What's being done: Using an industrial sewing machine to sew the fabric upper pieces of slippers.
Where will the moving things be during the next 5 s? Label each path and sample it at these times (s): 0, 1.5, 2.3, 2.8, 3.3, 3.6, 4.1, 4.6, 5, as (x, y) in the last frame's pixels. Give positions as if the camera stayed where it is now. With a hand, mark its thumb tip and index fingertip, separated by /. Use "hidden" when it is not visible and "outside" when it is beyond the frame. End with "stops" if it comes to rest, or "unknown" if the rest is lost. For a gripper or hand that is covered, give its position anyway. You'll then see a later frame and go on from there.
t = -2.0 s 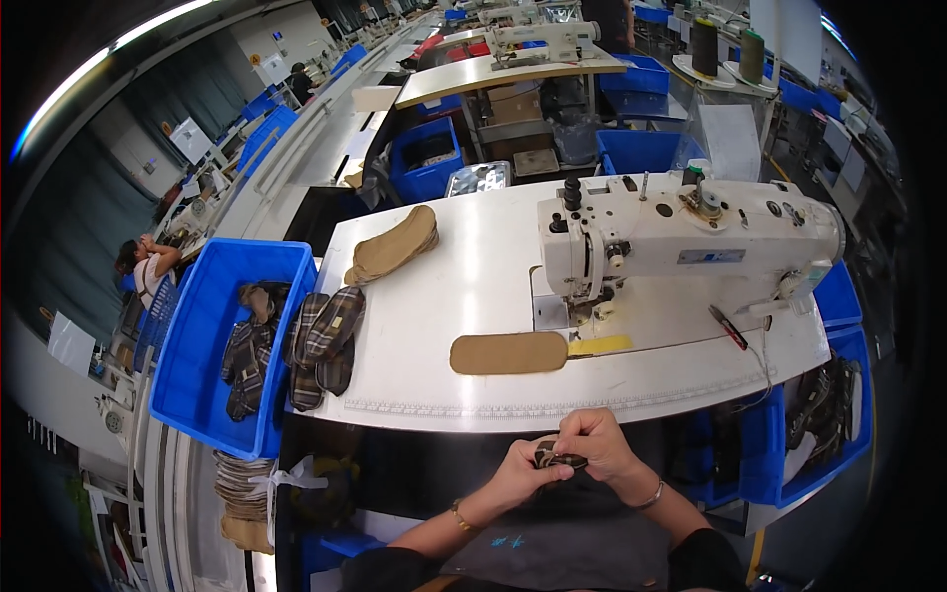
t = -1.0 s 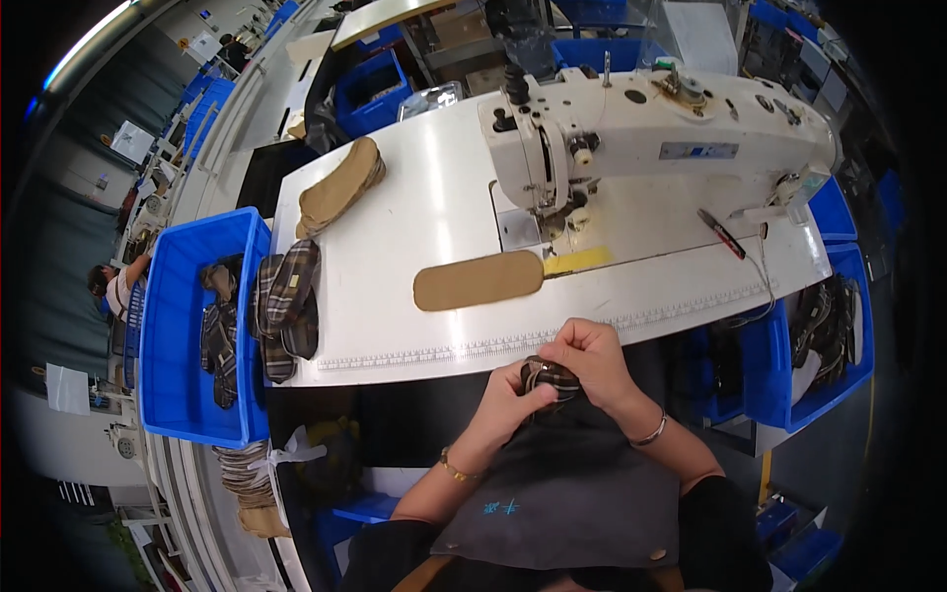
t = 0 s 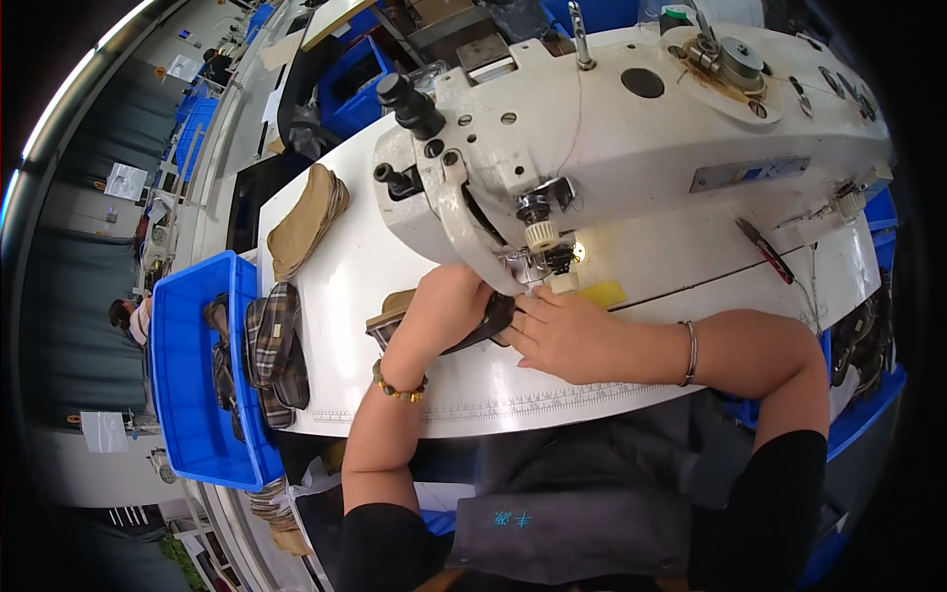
plaid fabric slipper upper: (476, 329) (483, 344) (427, 340) (427, 337) (427, 300) (424, 297) (484, 292) (486, 285) (486, 282)
tan slipper sole piece: (402, 303) (410, 312) (412, 311) (415, 310) (415, 279) (415, 275) stops
left hand: (506, 280)/(499, 276) (519, 302)/(520, 291) (527, 294)/(520, 287) (522, 287)/(518, 277) (505, 237)/(509, 221) (509, 237)/(513, 218) (523, 234)/(518, 205) (520, 228)/(516, 203) (515, 226)/(512, 202)
right hand: (523, 360)/(515, 332) (561, 350)/(554, 332) (564, 351)/(552, 333) (566, 339)/(550, 320) (571, 291)/(541, 269) (572, 293)/(542, 270) (559, 292)/(538, 275) (553, 280)/(535, 258) (552, 279)/(535, 257)

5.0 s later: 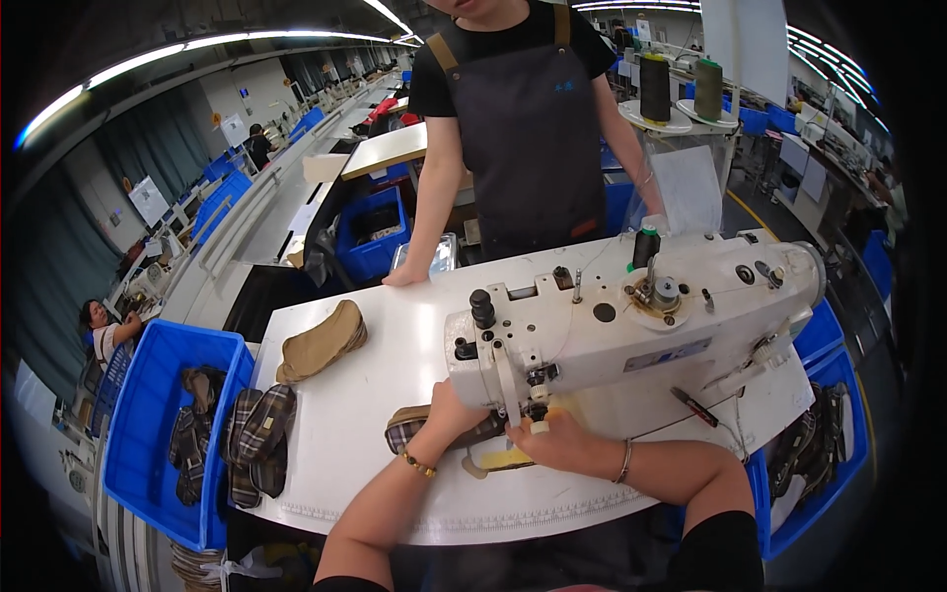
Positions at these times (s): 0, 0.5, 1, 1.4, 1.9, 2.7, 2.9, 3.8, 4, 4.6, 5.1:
plaid fabric slipper upper: (465, 434) (467, 434) (466, 435) (428, 432) (427, 431) (426, 432) (426, 432) (409, 442) stops
left hand: (495, 393)/(497, 375) (495, 393)/(496, 374) (497, 391)/(496, 378) (502, 394)/(494, 385) (498, 392)/(495, 382) (497, 392)/(493, 383) (496, 393)/(493, 383) (498, 436)/(500, 423) (499, 438)/(500, 424) (497, 427)/(500, 417) (497, 421)/(498, 414)
right hand: (519, 438)/(508, 419) (518, 438)/(507, 420) (521, 430)/(518, 427) (522, 429)/(524, 427) (518, 429)/(515, 424) (519, 427)/(518, 430) (519, 428)/(517, 430) (520, 432)/(511, 422) (514, 423)/(506, 410) (513, 425)/(508, 412) (522, 418)/(517, 413)

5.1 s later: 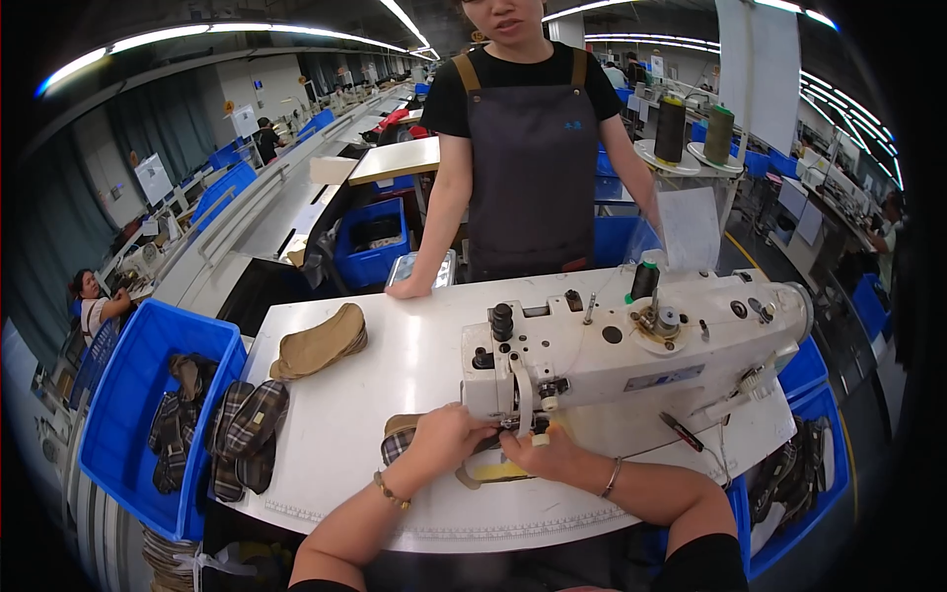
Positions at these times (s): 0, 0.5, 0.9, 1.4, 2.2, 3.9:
plaid fabric slipper upper: (402, 445) (404, 444) (405, 445) (404, 444) (414, 439) (445, 430)
left hand: (491, 434)/(491, 428) (493, 431)/(496, 424) (496, 432)/(498, 422) (496, 433)/(496, 424) (483, 438)/(487, 425) (452, 435)/(451, 415)
right hand: (515, 433)/(510, 428) (524, 436)/(516, 431) (522, 436)/(519, 433) (523, 439)/(522, 439) (517, 433)/(521, 435) (469, 442)/(479, 437)

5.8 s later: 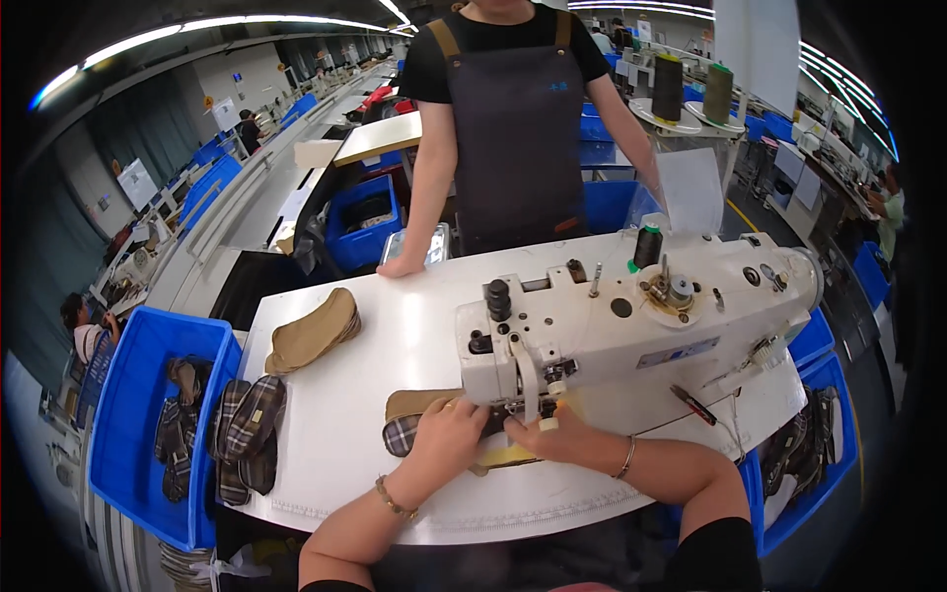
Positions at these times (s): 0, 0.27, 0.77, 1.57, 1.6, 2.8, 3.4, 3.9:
right hand: (513, 423)/(500, 411) (527, 420)/(522, 414) (524, 423)/(527, 421) (522, 431)/(521, 424) (521, 432)/(521, 424) (508, 432)/(500, 413) (507, 425)/(503, 417) (514, 427)/(503, 421)

